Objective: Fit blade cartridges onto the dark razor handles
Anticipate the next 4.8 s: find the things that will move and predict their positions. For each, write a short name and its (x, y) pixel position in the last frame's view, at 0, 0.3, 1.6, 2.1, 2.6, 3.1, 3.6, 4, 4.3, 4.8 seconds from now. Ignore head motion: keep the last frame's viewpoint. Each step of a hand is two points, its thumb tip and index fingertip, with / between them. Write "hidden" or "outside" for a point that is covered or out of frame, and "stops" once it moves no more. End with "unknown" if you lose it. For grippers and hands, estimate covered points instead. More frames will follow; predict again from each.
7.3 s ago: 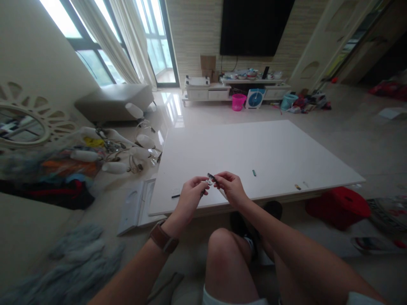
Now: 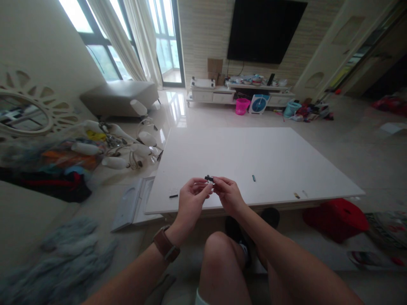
dark gray razor handle: (205, 194) (206, 193) (206, 202) stops
left hand: (214, 184)/(207, 183) (215, 185)/(208, 183) (214, 182)/(206, 182) (214, 182)/(208, 182) (213, 183)/(211, 184) (214, 184)/(213, 185) (212, 182)/(211, 183) (215, 183)/(214, 186) stops
right hand: (214, 179)/(212, 179) (215, 179)/(214, 178) (216, 182)/(214, 180) (217, 184)/(215, 180) (216, 187)/(218, 185) (216, 188)/(217, 187) (213, 189)/(214, 183) (213, 186)/(212, 182) (213, 188)/(213, 184) (213, 188)/(215, 184)

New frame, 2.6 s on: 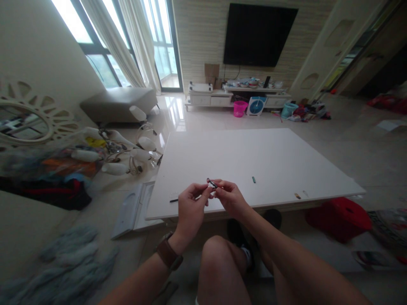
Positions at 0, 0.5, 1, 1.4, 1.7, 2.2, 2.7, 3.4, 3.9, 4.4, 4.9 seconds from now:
black and green blade cartridge: (213, 185) (213, 185) (211, 184) (212, 187) (212, 188) (212, 187) (213, 182) (214, 182) (215, 182) (220, 180) (217, 182)
left hand: (213, 186)/(211, 187) (214, 187)/(212, 188) (211, 185)/(211, 187) (214, 187)/(214, 189) (213, 189)/(214, 189) (214, 192)/(214, 190) (215, 190)/(210, 188) (221, 194)/(217, 192) (216, 187)/(219, 195) (215, 187)/(218, 193) (216, 189)/(214, 189)
right hand: (216, 190)/(217, 188) (216, 192)/(217, 190) (213, 192)/(214, 186) (212, 190)/(211, 185) (213, 191)/(213, 187) (212, 191)/(215, 187) (214, 185)/(213, 182) (218, 183)/(214, 184) (219, 183)/(213, 182) (225, 175)/(215, 178) (214, 185)/(215, 190)

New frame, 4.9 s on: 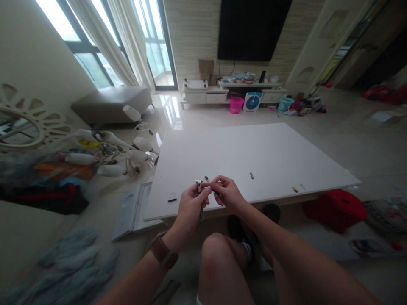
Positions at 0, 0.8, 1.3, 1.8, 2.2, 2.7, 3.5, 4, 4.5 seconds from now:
dark gray razor handle: (200, 201) (194, 195) (197, 198) (209, 205) stops
left hand: (212, 186)/(211, 187) (204, 183)/(202, 182) (196, 181)/(205, 184) (213, 186)/(217, 200) (212, 185)/(214, 201) stops
right hand: (210, 183)/(212, 188) (214, 185)/(213, 182) (217, 177)/(218, 176) (215, 181)/(218, 183) (215, 183)/(219, 184) (216, 183)/(218, 185) (218, 183)/(214, 181) stops

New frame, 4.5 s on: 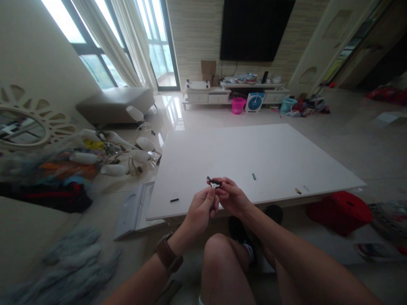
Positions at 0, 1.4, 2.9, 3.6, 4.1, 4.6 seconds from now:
black and green blade cartridge: (216, 182) (217, 183) (209, 195) (214, 198) stops
left hand: (217, 186)/(218, 204) (218, 188)/(216, 203) (209, 193)/(201, 212) (211, 195)/(204, 214) (213, 195)/(205, 213) (211, 196)/(202, 211)
right hand: (221, 184)/(219, 183) (222, 187)/(224, 187) (212, 203)/(209, 182) (216, 209)/(212, 188) (215, 207)/(211, 187) (214, 204)/(207, 191)

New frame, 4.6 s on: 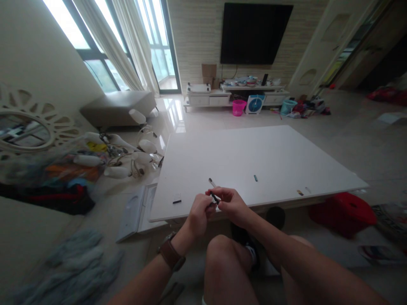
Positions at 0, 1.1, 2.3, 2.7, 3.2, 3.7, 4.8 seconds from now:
dark gray razor handle: hidden hidden (203, 231) (206, 234) (214, 225) (212, 210) (211, 205)
black and green blade cartridge: (215, 199) (214, 198) (199, 198) (203, 204) (216, 197) (217, 188) (214, 184)
left hand: (215, 198)/(205, 213) (214, 197)/(205, 208) (202, 194)/(191, 211) (208, 202)/(194, 214) (214, 198)/(206, 210) (218, 194)/(220, 196) (217, 192)/(216, 190)
right hand: (217, 205)/(211, 192) (215, 205)/(208, 192) (212, 205)/(204, 201) (215, 215)/(204, 194) (216, 205)/(210, 195) (216, 187)/(216, 184) (213, 189)/(212, 189)

